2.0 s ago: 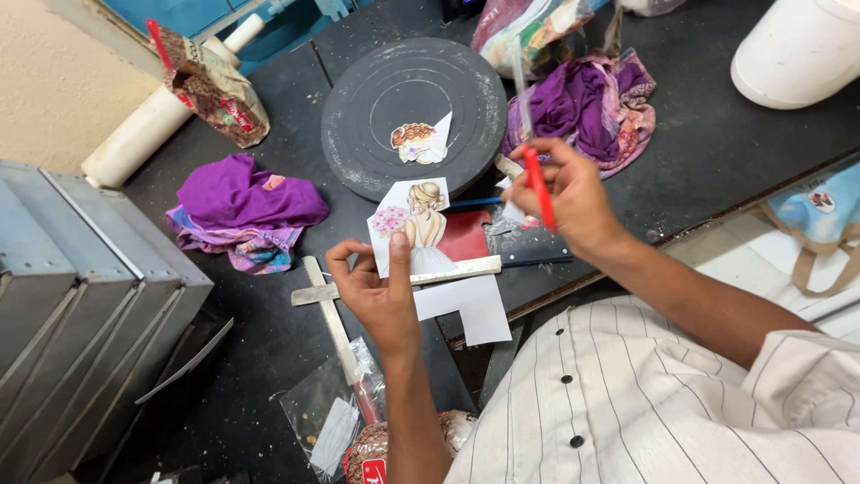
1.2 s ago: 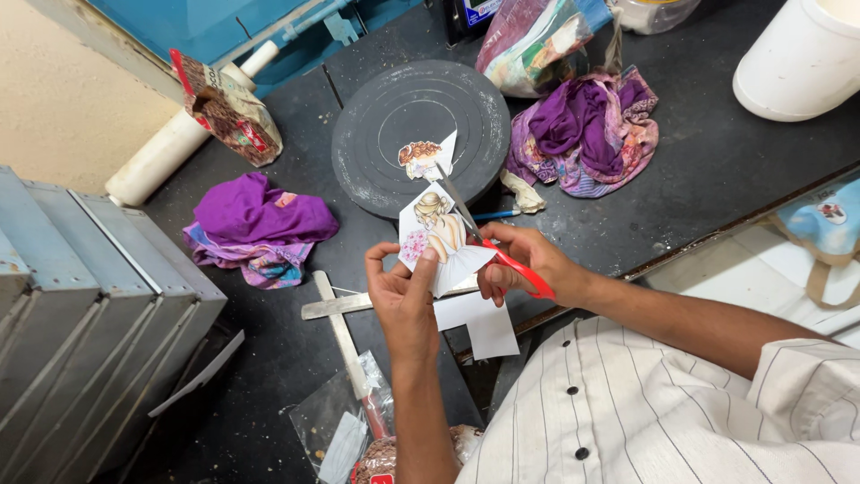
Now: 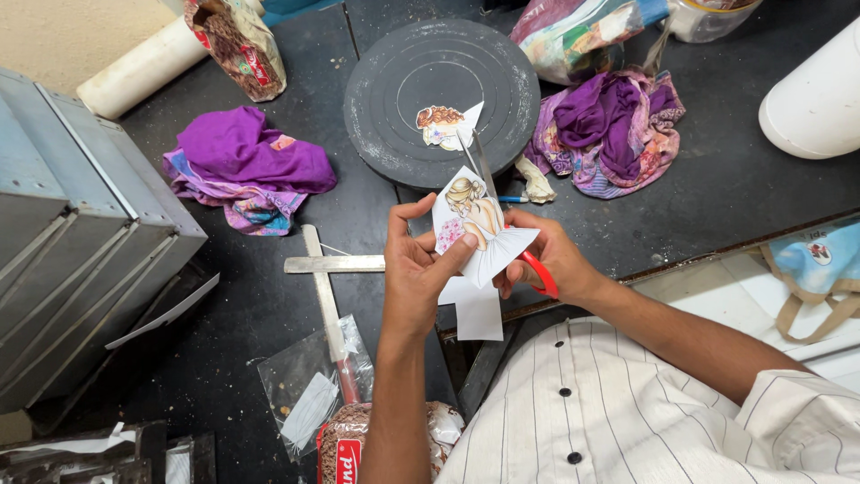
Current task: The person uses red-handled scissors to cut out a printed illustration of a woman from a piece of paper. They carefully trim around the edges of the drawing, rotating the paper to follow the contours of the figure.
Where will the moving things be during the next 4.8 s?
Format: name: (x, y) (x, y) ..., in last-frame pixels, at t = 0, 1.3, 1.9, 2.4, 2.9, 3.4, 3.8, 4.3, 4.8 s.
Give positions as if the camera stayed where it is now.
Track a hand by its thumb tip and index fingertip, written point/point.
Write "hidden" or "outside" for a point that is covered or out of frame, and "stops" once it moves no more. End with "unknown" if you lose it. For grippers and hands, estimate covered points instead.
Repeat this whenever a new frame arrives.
red-handled scissors: (501, 226) (496, 225) (498, 225) (497, 217) (493, 214) (489, 223) (487, 229) stops
paper print of a blonde woman with pink bouquet: (472, 226) (447, 221) (447, 223) (455, 219) (442, 216) (415, 215) (402, 215) (402, 216) (409, 217)
left hand: (468, 239)/(435, 202) (440, 228)/(422, 188) (440, 227)/(424, 187) (447, 229)/(433, 188) (436, 223)/(416, 182) (409, 222)/(379, 189) (391, 221)/(365, 196) (390, 218)/(370, 198) (403, 220)/(379, 199)
right hand: (517, 270)/(490, 240) (514, 275)/(486, 240) (518, 276)/(488, 236) (523, 258)/(480, 228) (509, 259)/(485, 229) (505, 270)/(483, 232) (504, 280)/(482, 241) (507, 286)/(482, 249) (524, 276)/(485, 245)

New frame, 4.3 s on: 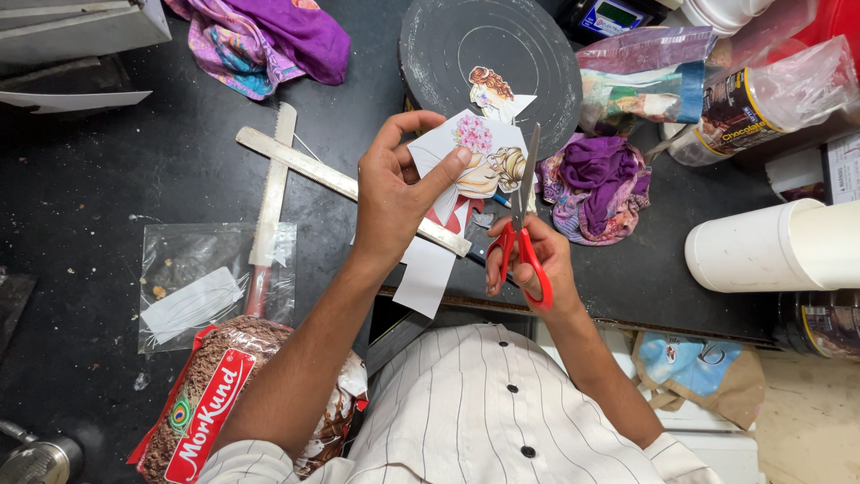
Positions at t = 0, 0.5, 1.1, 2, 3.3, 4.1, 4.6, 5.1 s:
red-handled scissors: (519, 221) (527, 222) (526, 219) (534, 218) (557, 209) (552, 206) (545, 211) (554, 205)
paper print of a blonde woman with pink bouquet: (470, 159) (479, 164) (478, 161) (487, 170) (519, 197) (512, 186) (496, 172) (505, 177)
left hand: (464, 154)/(445, 122) (476, 163)/(457, 129) (474, 161)/(456, 126) (486, 171)/(465, 135) (516, 209)/(483, 187) (505, 193)/(472, 167) (485, 178)/(459, 147) (490, 185)/(471, 155)
right hand: (527, 277)/(495, 234) (552, 275)/(501, 231) (542, 275)/(502, 231) (559, 272)/(506, 225) (573, 262)/(524, 195) (557, 261)/(520, 214) (540, 263)/(515, 222) (566, 263)/(526, 207)

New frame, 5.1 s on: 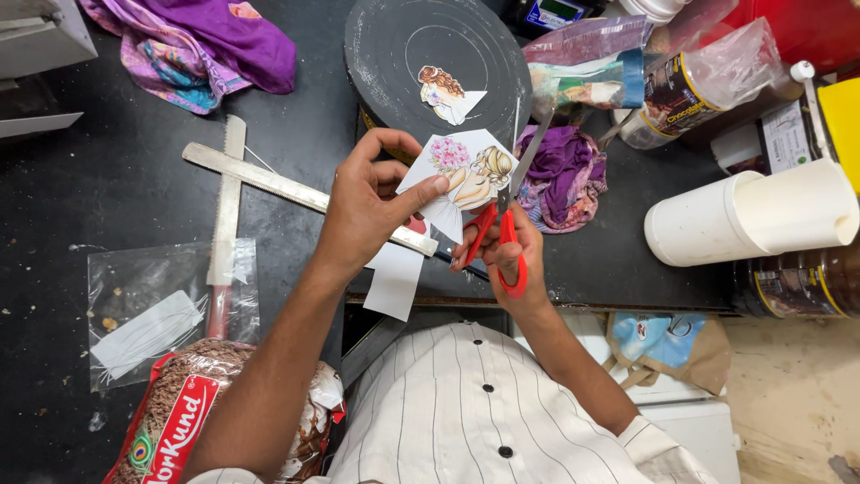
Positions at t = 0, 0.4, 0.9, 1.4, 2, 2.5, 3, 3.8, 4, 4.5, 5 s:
red-handled scissors: (507, 200) (506, 204) (500, 209) (488, 217) (485, 207) (489, 208) (485, 211) (481, 218) (479, 221) (474, 228) (473, 220)
paper print of a blonde woman with pink bouquet: (458, 175) (456, 178) (443, 173) (433, 165) (430, 165) (433, 167) (430, 162) (425, 160) (422, 160) (412, 163) (419, 159)
left hand: (444, 183)/(423, 154) (441, 185)/(424, 154) (430, 173)/(413, 143) (413, 156)/(384, 126) (438, 182)/(409, 134) (438, 184)/(407, 135) (432, 178)/(397, 127) (426, 175)/(392, 106) (423, 173)/(391, 105) (415, 178)/(384, 101) (424, 172)/(395, 96)
right hand: (522, 256)/(481, 205) (519, 260)/(478, 209) (504, 267)/(475, 220) (489, 275)/(465, 230) (504, 262)/(463, 217) (499, 263)/(467, 220) (492, 267)/(464, 224) (485, 273)/(459, 231) (484, 275)/(460, 234) (477, 284)/(456, 242) (481, 275)/(452, 236)

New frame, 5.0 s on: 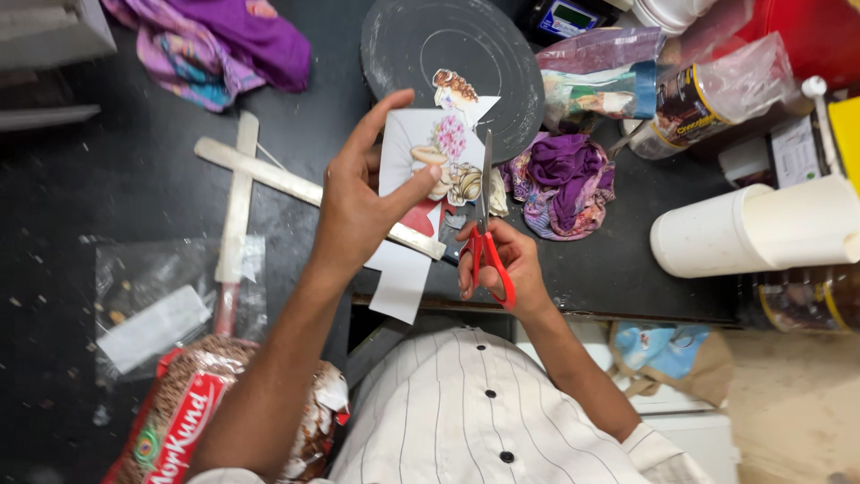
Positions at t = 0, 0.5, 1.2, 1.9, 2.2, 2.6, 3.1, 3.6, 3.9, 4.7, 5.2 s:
red-handled scissors: (484, 221) (488, 219) (489, 215) (500, 207) (493, 208) (472, 221) stops
paper print of a blonde woman with pink bouquet: (433, 159) (451, 164) (451, 165) (457, 168) (450, 163) (433, 147) (429, 144) (431, 141) (433, 137) (445, 131) (451, 135)
left hand: (437, 172)/(410, 94) (453, 177)/(432, 99) (457, 177)/(425, 108) (457, 189)/(426, 111) (445, 185)/(400, 105) (444, 178)/(395, 115) (450, 190)/(400, 112) (451, 186)/(399, 112) (445, 183)/(376, 104) (446, 181)/(391, 103) (450, 187)/(398, 106)
right hand: (490, 278)/(461, 236) (502, 273)/(463, 230) (495, 267)/(463, 225) (516, 252)/(470, 224) (506, 259)/(465, 227) (480, 275)/(445, 231) (482, 274)/(439, 229) (476, 272)/(439, 223) (473, 274)/(438, 229) (480, 269)/(439, 232) (474, 266)/(442, 231)

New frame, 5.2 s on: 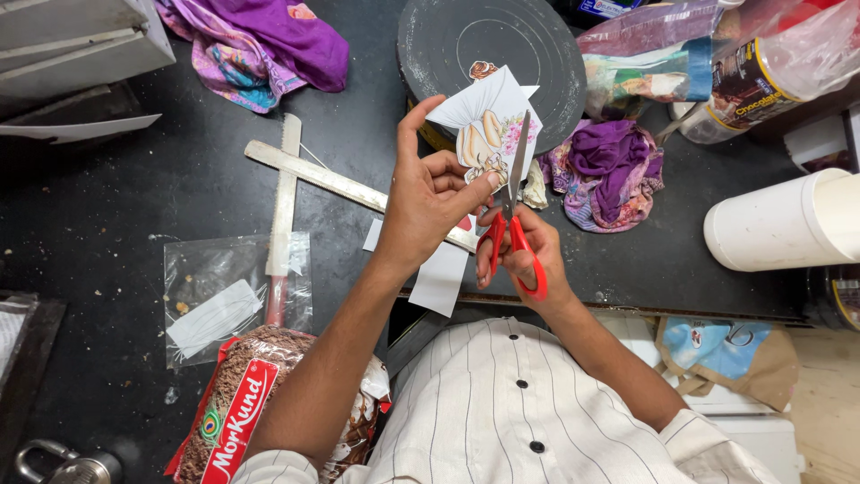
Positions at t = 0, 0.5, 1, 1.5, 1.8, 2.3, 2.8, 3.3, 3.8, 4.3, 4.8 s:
red-handled scissors: (509, 210) (508, 211) (514, 208) (512, 208) (510, 211) (514, 206) (508, 196) (506, 193) (494, 201) (496, 211) (503, 211)
paper print of a blonde woman with pink bouquet: (489, 124) (486, 126) (493, 128) (489, 133) (491, 135) (499, 135) (477, 125) (475, 117) (459, 123) (468, 138) (484, 139)
left hand: (489, 176)/(436, 99) (487, 177)/(437, 100) (492, 183)/(444, 104) (489, 185)/(441, 103) (485, 186)/(440, 93) (489, 187)/(447, 95) (479, 183)/(428, 98) (475, 175)/(424, 92) (460, 186)/(408, 101) (460, 200)/(411, 94) (467, 194)/(406, 93)
right hand: (517, 254)/(484, 221) (521, 262)/(485, 225) (528, 258)/(491, 219) (518, 258)/(491, 221) (518, 262)/(490, 224) (545, 260)/(491, 217) (527, 247)/(488, 209) (496, 247)/(481, 208) (504, 257)/(477, 219) (503, 259)/(481, 226) (521, 259)/(484, 220)

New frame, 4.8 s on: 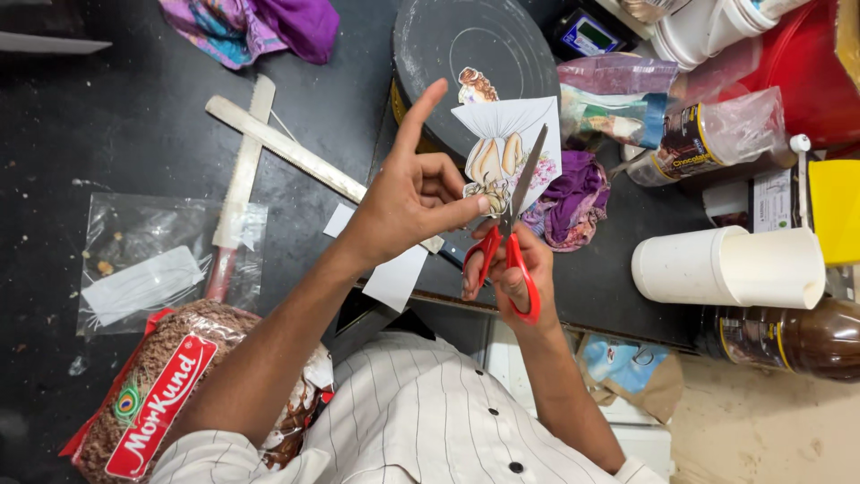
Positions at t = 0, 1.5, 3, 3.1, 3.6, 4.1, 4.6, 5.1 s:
red-handled scissors: (507, 227) (505, 216) (489, 234) (492, 232) (516, 231) (517, 237) (517, 234) (508, 240)
paper print of a blonde woman with pink bouquet: (509, 152) (530, 141) (530, 165) (529, 162) (534, 164) (530, 170) (523, 164) (518, 173)
left hand: (480, 202)/(441, 85) (499, 174)/(499, 116) (496, 176)/(507, 126) (496, 175)/(503, 130) (512, 186)/(498, 159) (511, 195)/(492, 167) (509, 195)/(492, 142) (504, 191)/(491, 122)
right hand: (520, 279)/(480, 232) (506, 264)/(476, 220) (496, 293)/(464, 245) (500, 292)/(467, 244) (531, 286)/(481, 239) (534, 295)/(484, 241) (534, 291)/(485, 237) (519, 297)/(477, 247)

